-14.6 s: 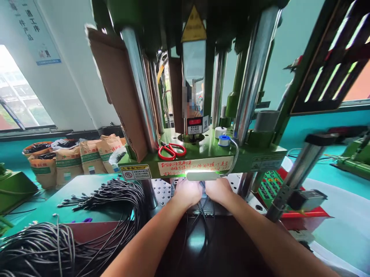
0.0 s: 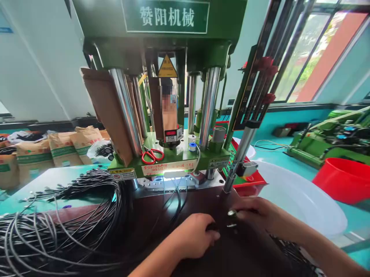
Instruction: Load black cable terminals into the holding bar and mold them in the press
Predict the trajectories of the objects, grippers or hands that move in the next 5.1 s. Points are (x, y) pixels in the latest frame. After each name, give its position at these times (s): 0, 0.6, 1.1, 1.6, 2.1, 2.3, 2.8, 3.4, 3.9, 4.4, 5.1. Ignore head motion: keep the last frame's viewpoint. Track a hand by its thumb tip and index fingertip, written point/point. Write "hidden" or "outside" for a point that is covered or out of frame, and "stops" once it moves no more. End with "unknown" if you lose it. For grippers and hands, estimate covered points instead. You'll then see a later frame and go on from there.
bunch of black cables with metal terminals: (219, 227) (214, 218) (217, 217) (214, 214) (220, 221) (221, 219) (222, 220) (222, 220) (222, 220) (218, 213) (214, 212)
metal holding bar: hidden hidden (191, 189) (210, 201) (232, 210) (232, 211) (229, 211) (230, 211) (228, 211) (228, 212) (231, 213)
left hand: (216, 236)/(214, 241) (220, 224)/(223, 231) (224, 225)/(224, 230) (224, 227)/(219, 222) (231, 236)/(224, 230) (232, 230)/(222, 227) (232, 230)/(222, 228) (232, 231)/(223, 229) (234, 233)/(222, 230) (230, 223)/(222, 222) (224, 220)/(215, 221)
right hand: (238, 213)/(233, 215) (220, 211)/(209, 198) (194, 191)/(188, 187) (239, 218)/(235, 221) (240, 211)/(225, 209) (239, 211)/(227, 206) (237, 213)/(226, 206) (237, 214)/(226, 207) (236, 213)/(226, 207) (235, 214)/(225, 207) (237, 216)/(229, 208)

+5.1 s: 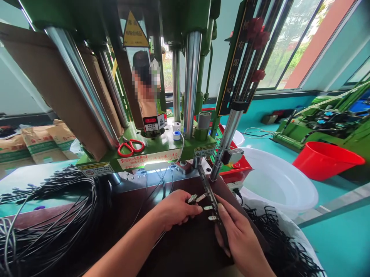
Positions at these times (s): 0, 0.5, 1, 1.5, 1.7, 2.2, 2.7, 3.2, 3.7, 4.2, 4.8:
left hand: (205, 210)/(196, 211) (207, 211)/(197, 214) (212, 212)/(201, 214) (205, 203)/(197, 205) (207, 204)/(199, 206) (207, 206)/(199, 207) (197, 199)/(192, 198) (202, 199)/(193, 202) (202, 196)/(192, 201) stops

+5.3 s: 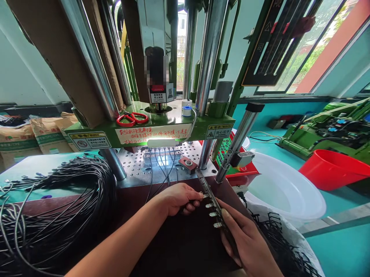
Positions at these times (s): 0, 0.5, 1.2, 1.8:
bunch of black cables with metal terminals: (197, 199) (194, 195) (196, 192) (198, 192)
left hand: (210, 197)/(199, 200) (206, 192)/(197, 195) (206, 193)/(199, 190) (204, 194)/(200, 191)

